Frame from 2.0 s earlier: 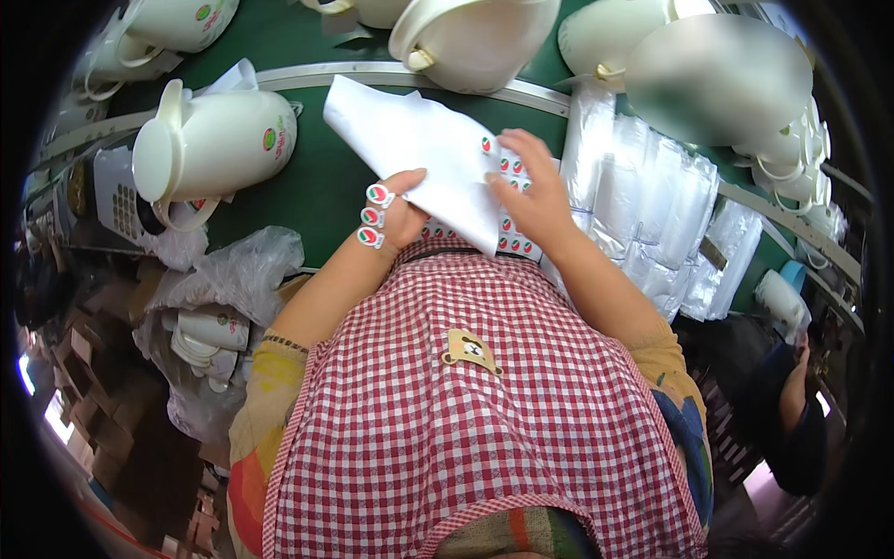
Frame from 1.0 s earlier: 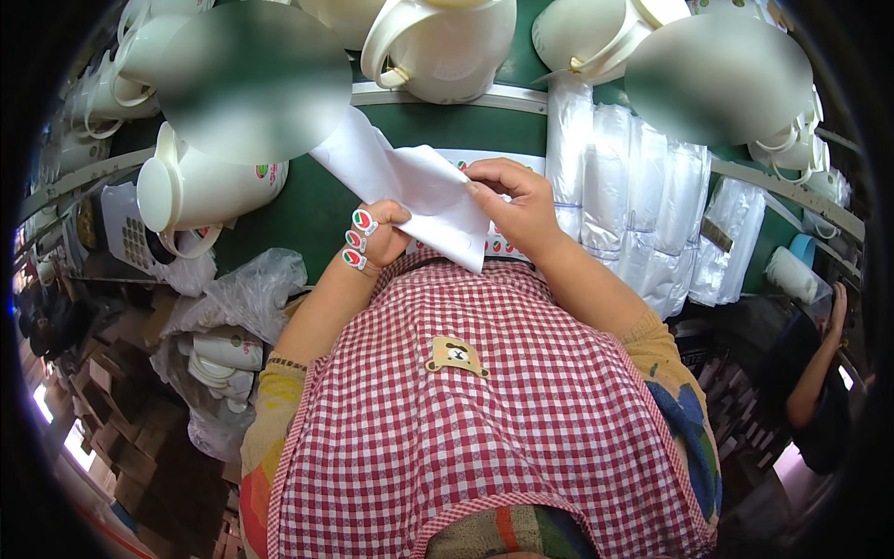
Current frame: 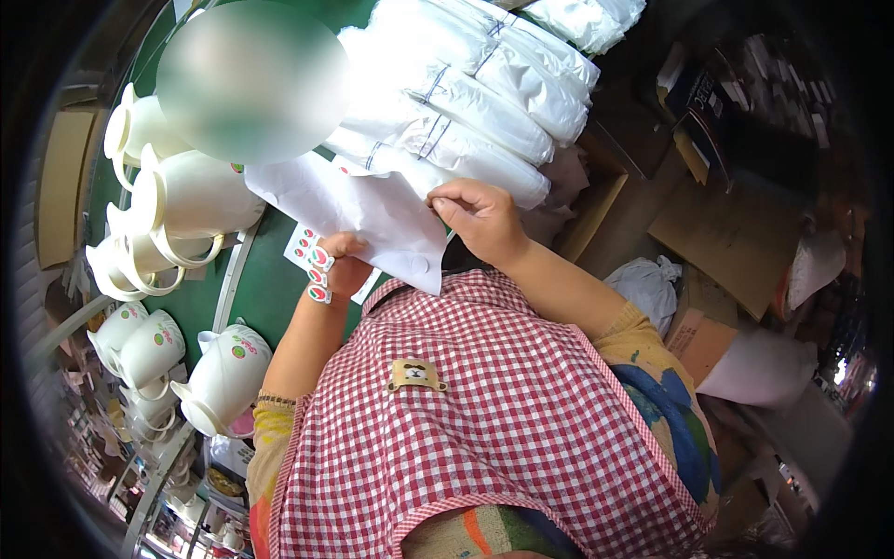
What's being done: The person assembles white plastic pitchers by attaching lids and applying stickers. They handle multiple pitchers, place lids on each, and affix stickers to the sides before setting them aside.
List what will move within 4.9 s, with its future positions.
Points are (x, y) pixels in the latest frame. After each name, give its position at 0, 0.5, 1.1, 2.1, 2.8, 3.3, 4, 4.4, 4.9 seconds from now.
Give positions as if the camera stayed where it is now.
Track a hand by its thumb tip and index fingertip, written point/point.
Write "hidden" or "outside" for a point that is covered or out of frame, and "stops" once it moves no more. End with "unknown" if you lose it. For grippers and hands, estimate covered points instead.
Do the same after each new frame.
white sticker backing sheet: (360, 217) (371, 218) (390, 201) (577, 130) hidden hidden hidden hidden hidden
white plastic pitcher: (254, 82) (254, 82) (254, 82) (254, 82) (197, 77) (256, 109) (246, 112) (245, 111) (202, 2)
red and green sticker: hidden hidden hidden (575, 139) (340, 61) (314, 65) (298, 92) (304, 98) hidden
red and green sticker: (321, 257) (327, 253) (333, 233) (247, 161) (132, 99) (208, 76) (215, 77) (205, 82) (238, 8)
red and green sticker: (317, 275) (320, 270) (326, 250) (251, 183) (226, 137) (209, 100) (218, 101) (205, 108) (237, 24)
red and green sticker: (319, 293) (319, 288) (323, 267) (257, 207) (233, 164) (215, 131) (226, 131) (210, 140) hidden
left hand: (356, 248)/(376, 196) (363, 253)/(388, 200) (370, 228)/(396, 194) (269, 124)/(261, 118) (149, 55)/(172, 37) (214, 49)/(226, 43) (213, 52)/(231, 39) (213, 51)/(228, 41) outside
right hand: (439, 206)/(432, 200) (445, 222)/(444, 213) (469, 213)/(467, 210) (587, 145)/(581, 139) (360, 56)/(351, 54) (339, 53)/(323, 50) (322, 96)/(310, 89) (321, 113)/(297, 70) (432, 94)/(423, 88)

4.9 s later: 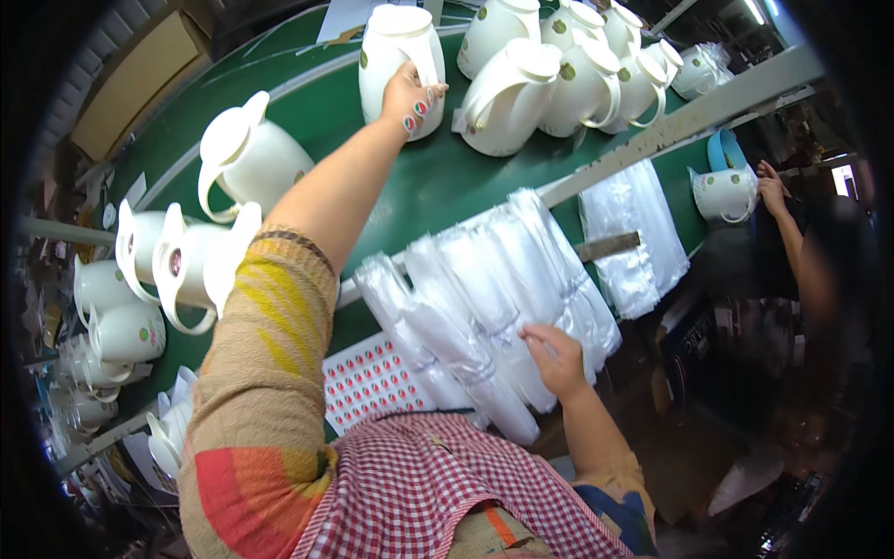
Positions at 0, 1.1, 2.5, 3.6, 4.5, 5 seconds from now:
white plastic pitcher: (237, 254) (237, 254) (328, 338) (328, 340) (429, 145) (440, 146)
red and green sticker: (420, 108) (380, 315) (357, 383) (362, 375) hidden hidden
red and green sticker: (409, 123) hidden (277, 329) (290, 347) (403, 233) (350, 253)
red and green sticker: hidden hidden (277, 356) (293, 373) (385, 243) (338, 280)
left hand: (445, 88)/(434, 72) (388, 254)/(362, 214) (285, 284)/(293, 289) (288, 298)/(291, 303) (453, 210)/(451, 187) (381, 212)/(380, 202)
right hand: (530, 341)/(527, 331) (382, 308)/(380, 308) (369, 387)/(368, 395) (361, 384)/(387, 396) (577, 243)/(497, 217) (377, 294)/(374, 274)

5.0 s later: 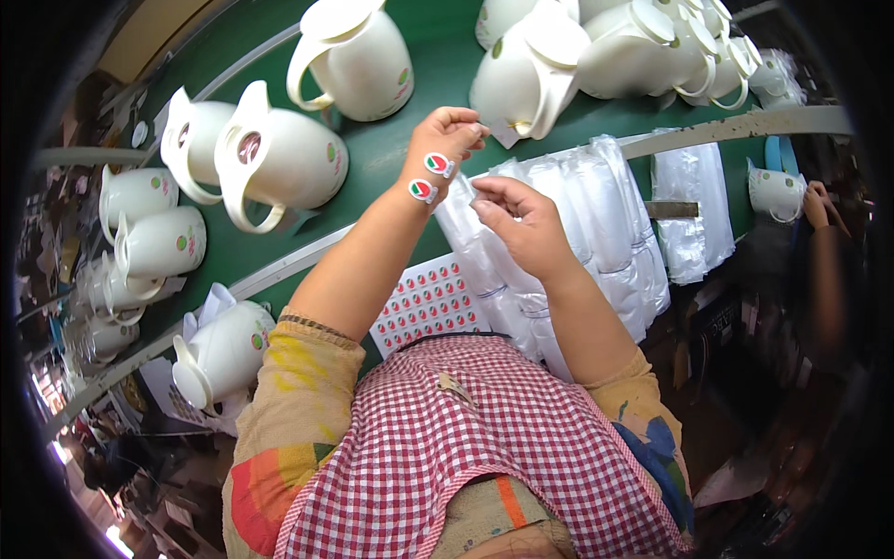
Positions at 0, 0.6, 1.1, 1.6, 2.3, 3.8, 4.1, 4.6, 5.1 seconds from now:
white plastic pitcher: (358, 59) (358, 59) (358, 59) (396, 55) (403, 222) (405, 226) (400, 102) outside (414, 23)
red and green sticker: (439, 164) (427, 204) (438, 194) (485, 199) (455, 264) (434, 263) hidden hidden hidden
red and green sticker: (422, 190) (415, 222) (369, 166) (324, 113) (321, 237) (348, 217) (358, 146) (436, 62) (398, 192)
left hand: (479, 126)/(476, 117) (447, 139)/(440, 125) (408, 104)/(394, 78) (409, 64)/(400, 72) (352, 147)/(368, 146) (373, 139)/(385, 143) (443, 55)/(441, 40) (470, 21)/(458, 7) (404, 97)/(387, 80)
right hand: (476, 205)/(471, 185) (439, 208)/(443, 199) (450, 203)/(454, 204) (486, 217)/(488, 212) (464, 277)/(464, 279) (429, 259)/(463, 265) (509, 221)/(513, 237) (515, 251)/(514, 258) (407, 211)/(408, 183)

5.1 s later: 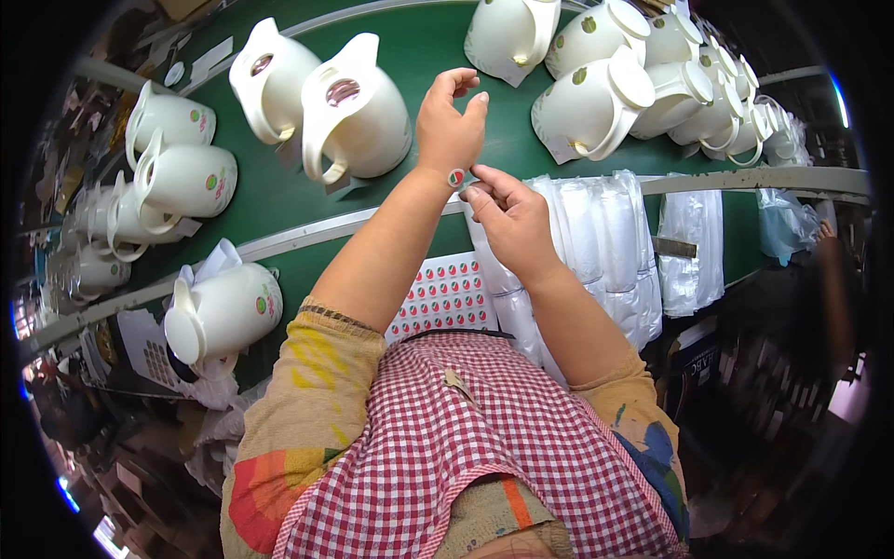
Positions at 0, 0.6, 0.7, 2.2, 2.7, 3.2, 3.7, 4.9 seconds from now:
white plastic pitcher: (223, 312) (223, 312) (223, 312) (399, 288) (407, 275) (403, 280) (402, 280) (533, 88)
red and green sticker: (457, 177) (434, 240) (434, 241) (458, 328) (471, 272) (458, 288) (433, 302) hidden
left hand: (484, 96)/(472, 77) (459, 135)/(446, 109) (459, 137)/(446, 110) (353, 225)/(359, 221) (387, 204)/(392, 201) (397, 208)/(406, 213) (396, 209)/(401, 209) (544, 176)/(538, 161)
right hand: (469, 194)/(470, 171) (439, 244)/(442, 242) (439, 246)/(442, 244) (463, 340)/(465, 340) (465, 293)/(466, 296) (457, 304)/(457, 306) (444, 305)/(446, 312) (547, 270)/(544, 283)

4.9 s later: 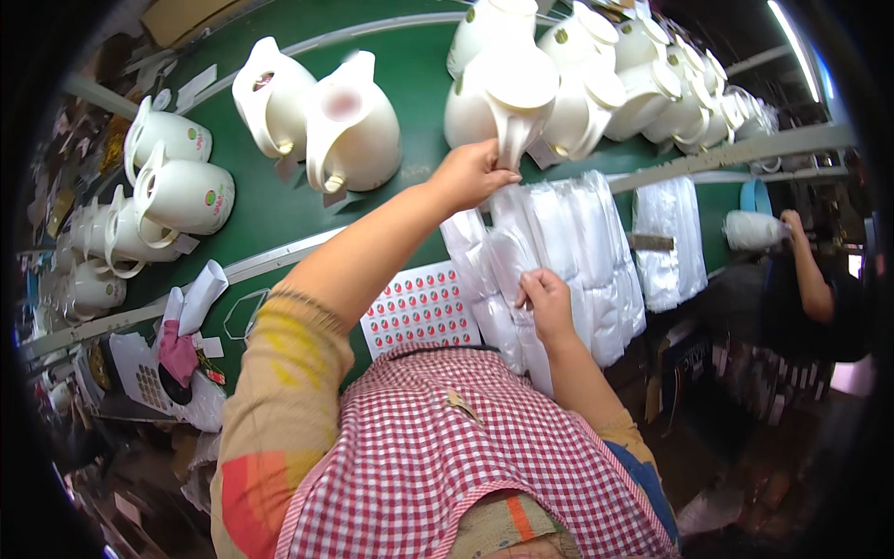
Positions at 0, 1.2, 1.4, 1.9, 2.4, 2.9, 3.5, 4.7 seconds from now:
white plastic pitcher: (500, 101) (459, 91) stops
white plastic pitcher: (353, 129) (243, 166) stops
white plastic pitcher: (274, 98) (304, 104) (271, 83) (257, 82) stops
left hand: (515, 183)/(509, 170) (243, 202)/(244, 199) (243, 214)/(242, 208) (240, 421)/(231, 418) (347, 484)/(349, 489) (345, 455)/(336, 457) (333, 460)/(343, 450) (334, 455)/(352, 435)
right hand: (524, 274)/(523, 287) (310, 137)/(314, 145) (287, 100)/(290, 106) (312, 81)/(314, 70) (285, 442)/(277, 437) (324, 431)/(314, 421) (328, 447)/(318, 426) (331, 450)/(325, 421)

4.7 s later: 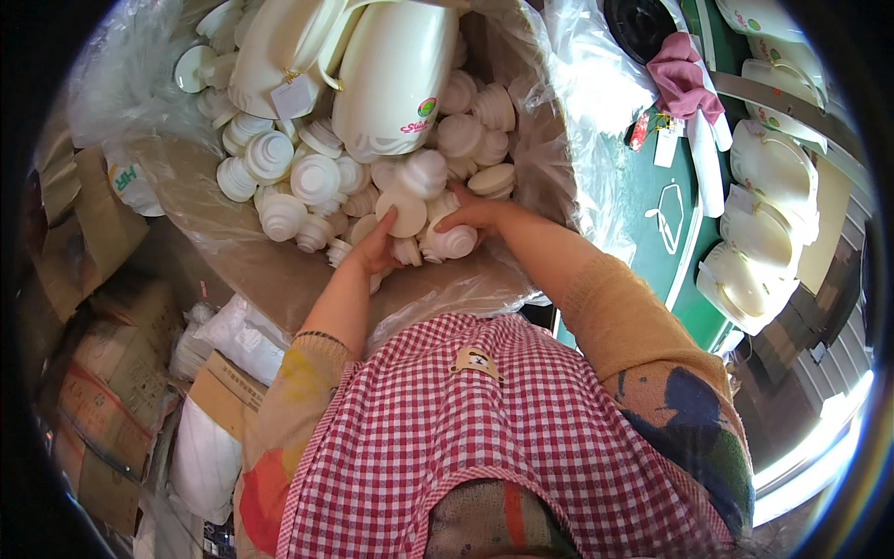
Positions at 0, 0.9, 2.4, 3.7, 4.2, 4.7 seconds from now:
white screw lid: (401, 212) (367, 226) (789, 276) (787, 266) (783, 250) (795, 277)
white screw lid: (450, 235) (429, 255) (746, 333) (665, 366) (781, 299) (785, 309)
white screw lid: hidden (417, 216) (783, 367) (783, 367) (783, 367) (782, 354)
left hand: (394, 206)/(411, 216) (348, 224)/(386, 213) (787, 285)/(801, 265) (799, 263)/(813, 267) (797, 256)/(796, 239) (731, 323)/(724, 315)
right hand: (437, 232)/(446, 189) (417, 247)/(415, 194) (786, 320)/(786, 313) (664, 365)/(674, 367) (785, 308)/(786, 309) (750, 331)/(764, 333)

